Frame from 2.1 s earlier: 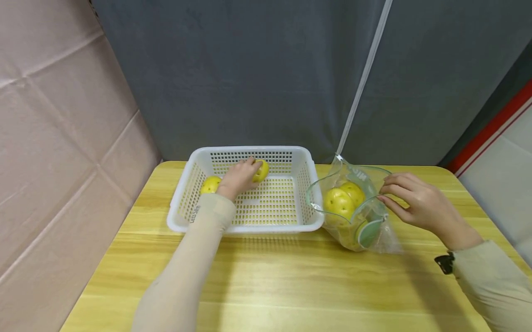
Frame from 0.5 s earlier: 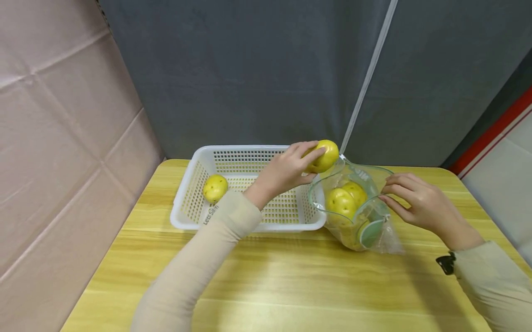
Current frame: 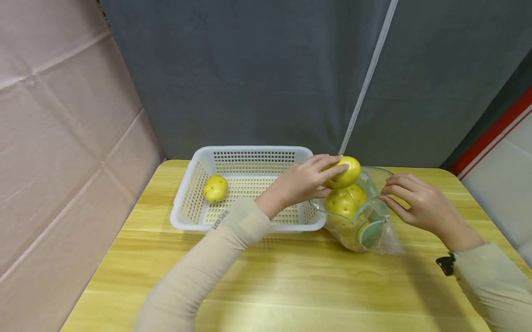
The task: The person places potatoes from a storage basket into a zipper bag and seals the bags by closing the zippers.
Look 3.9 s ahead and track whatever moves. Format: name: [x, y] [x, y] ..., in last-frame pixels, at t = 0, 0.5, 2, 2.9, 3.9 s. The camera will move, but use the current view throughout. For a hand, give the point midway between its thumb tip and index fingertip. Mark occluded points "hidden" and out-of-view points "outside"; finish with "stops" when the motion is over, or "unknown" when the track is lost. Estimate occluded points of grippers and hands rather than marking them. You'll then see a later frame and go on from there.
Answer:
yellow potato: [343, 172] [354, 182] [382, 198] stops
clear zipper bag with green print: [355, 211] [355, 212] [358, 211] [360, 210] [368, 198]
left hand: [341, 180] [350, 185] [330, 206] [318, 200] [322, 174]
right hand: [385, 201] [385, 200] [391, 198] [395, 192] [422, 168]

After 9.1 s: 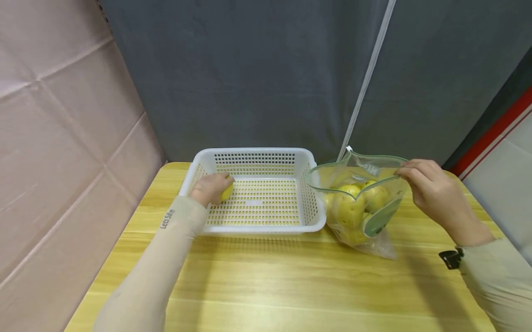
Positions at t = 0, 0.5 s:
yellow potato: [222, 189] [237, 176]
left hand: [222, 193] [240, 180]

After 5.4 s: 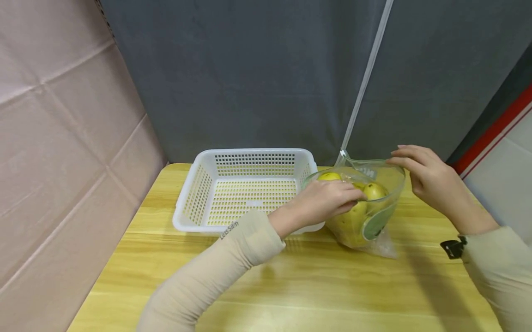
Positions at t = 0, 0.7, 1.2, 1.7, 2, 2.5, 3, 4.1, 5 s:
clear zipper bag with green print: [361, 205] [361, 204] [366, 201] [366, 197] [364, 197] [364, 198] [363, 198] [379, 191] [390, 179]
left hand: [362, 202] [362, 195] [358, 176] [338, 159] [332, 155] [335, 161] [332, 166] [325, 154] [322, 128]
right hand: [402, 162] [401, 167] [416, 159] [420, 159] [406, 168] [406, 156] [393, 158] [448, 141] [495, 109]

